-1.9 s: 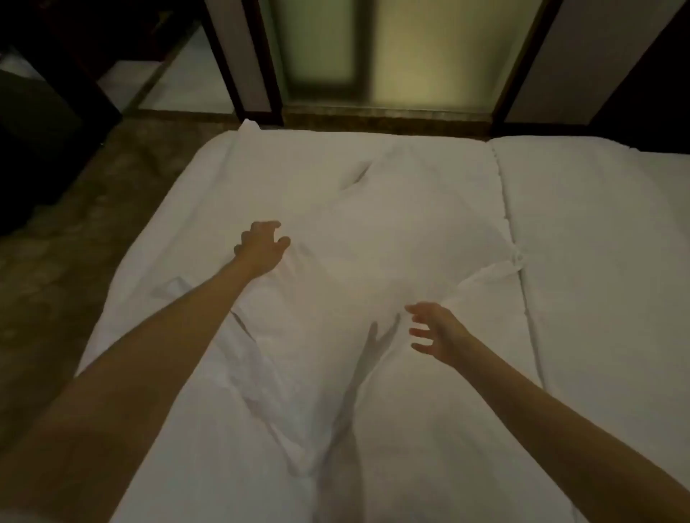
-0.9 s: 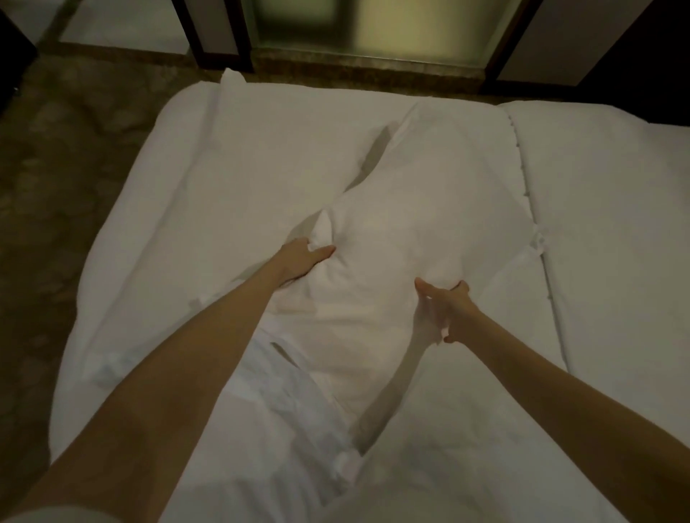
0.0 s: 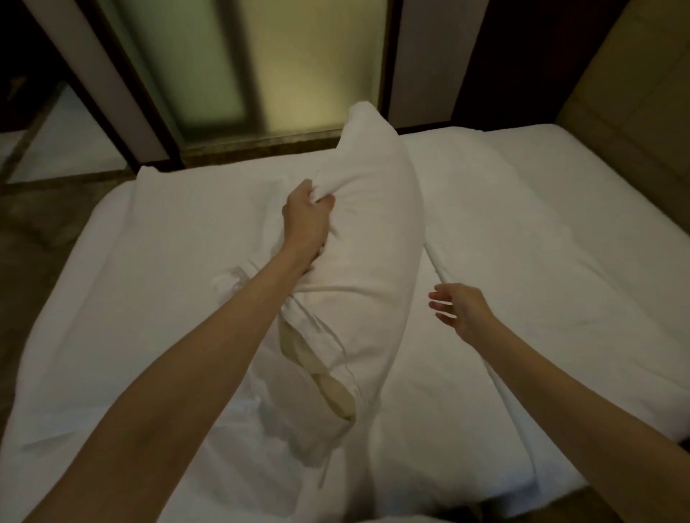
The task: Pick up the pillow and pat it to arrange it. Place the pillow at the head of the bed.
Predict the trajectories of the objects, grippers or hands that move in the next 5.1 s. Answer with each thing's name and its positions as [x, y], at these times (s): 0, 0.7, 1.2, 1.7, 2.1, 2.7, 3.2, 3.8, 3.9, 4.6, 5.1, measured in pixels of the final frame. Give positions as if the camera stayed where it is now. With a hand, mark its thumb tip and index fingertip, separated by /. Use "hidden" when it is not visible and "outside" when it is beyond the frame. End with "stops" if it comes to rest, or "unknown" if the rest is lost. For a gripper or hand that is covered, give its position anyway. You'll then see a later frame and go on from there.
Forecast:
white pillow with flanged case: [350, 270] [534, 261] [618, 188] [659, 248] [667, 273] outside [679, 275] [672, 277] [679, 272] outside outside
left hand: [328, 196]/[331, 196] [646, 135]/[667, 152] outside outside outside [646, 244]/[633, 244] [637, 223]/[604, 233] [622, 243]/[629, 243] [623, 241]/[639, 237] [649, 70]/[650, 73] [653, 60]/[647, 63]
right hand: [437, 289]/[433, 288] outside outside outside outside outside outside outside outside outside outside

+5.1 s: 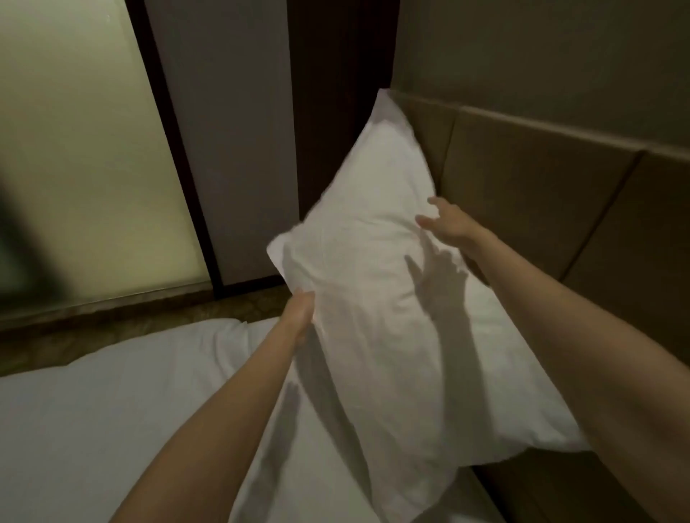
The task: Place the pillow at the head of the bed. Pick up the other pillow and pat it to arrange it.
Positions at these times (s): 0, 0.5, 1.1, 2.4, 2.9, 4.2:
white pillow with flanged case: [394, 302] [380, 349] [383, 337] [391, 365] [381, 363] [381, 363]
left hand: [322, 294]/[329, 290] [310, 345]/[316, 341] [383, 339]/[375, 326] [362, 498]/[380, 502] outside unknown
right hand: [416, 214]/[429, 202] [429, 345]/[461, 324] [426, 281]/[432, 291] [572, 487]/[549, 488] outside unknown

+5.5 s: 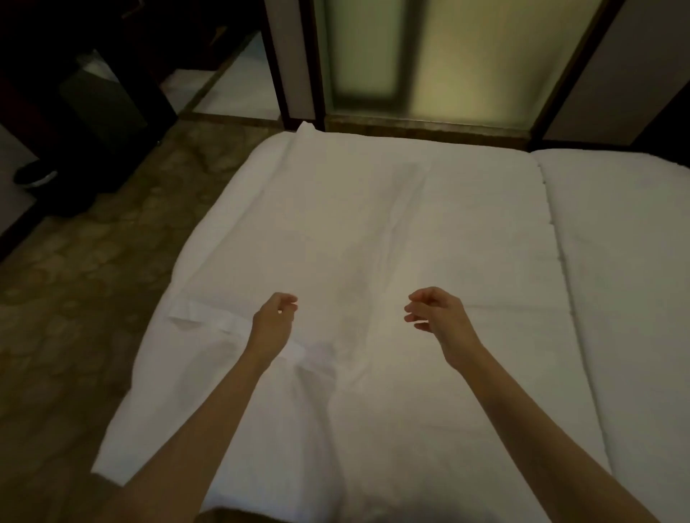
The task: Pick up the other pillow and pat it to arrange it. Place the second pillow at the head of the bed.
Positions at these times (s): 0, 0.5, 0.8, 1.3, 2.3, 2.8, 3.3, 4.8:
white pillow: [307, 248] [307, 248] [307, 248] [311, 256] [335, 295] [368, 280] [592, 296] outside
left hand: [289, 305]/[299, 302] [242, 230]/[235, 228] [245, 231]/[229, 232] [259, 247]/[236, 253] [307, 252]/[292, 259] [316, 218]/[304, 207] [499, 190]/[480, 168] outside
right hand: [408, 310]/[409, 302] [351, 259]/[360, 253] [343, 265]/[374, 272] [353, 260]/[358, 273] [364, 263]/[382, 272] [432, 238]/[446, 231] outside unknown

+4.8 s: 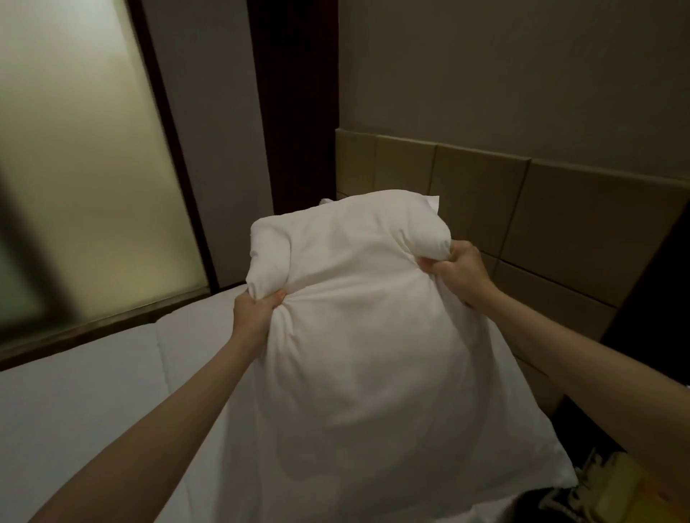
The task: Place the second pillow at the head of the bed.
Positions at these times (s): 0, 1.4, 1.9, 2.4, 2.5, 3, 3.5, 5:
white pillow: [377, 345] [496, 316] [502, 317] [500, 320] [499, 319] [517, 308] [509, 327] [512, 318]
left hand: [287, 292]/[276, 287] [425, 300]/[426, 299] [444, 288]/[445, 279] [462, 286]/[478, 274] [464, 286]/[475, 279] [461, 255]/[460, 254] [454, 284]/[456, 282] [448, 275]/[448, 273]
right hand: [416, 260]/[425, 261] [499, 295]/[501, 280] [524, 336]/[536, 301] [525, 333]/[526, 313] [522, 332]/[520, 315] [534, 281]/[532, 281] [535, 321]/[532, 313] [540, 289]/[532, 286]

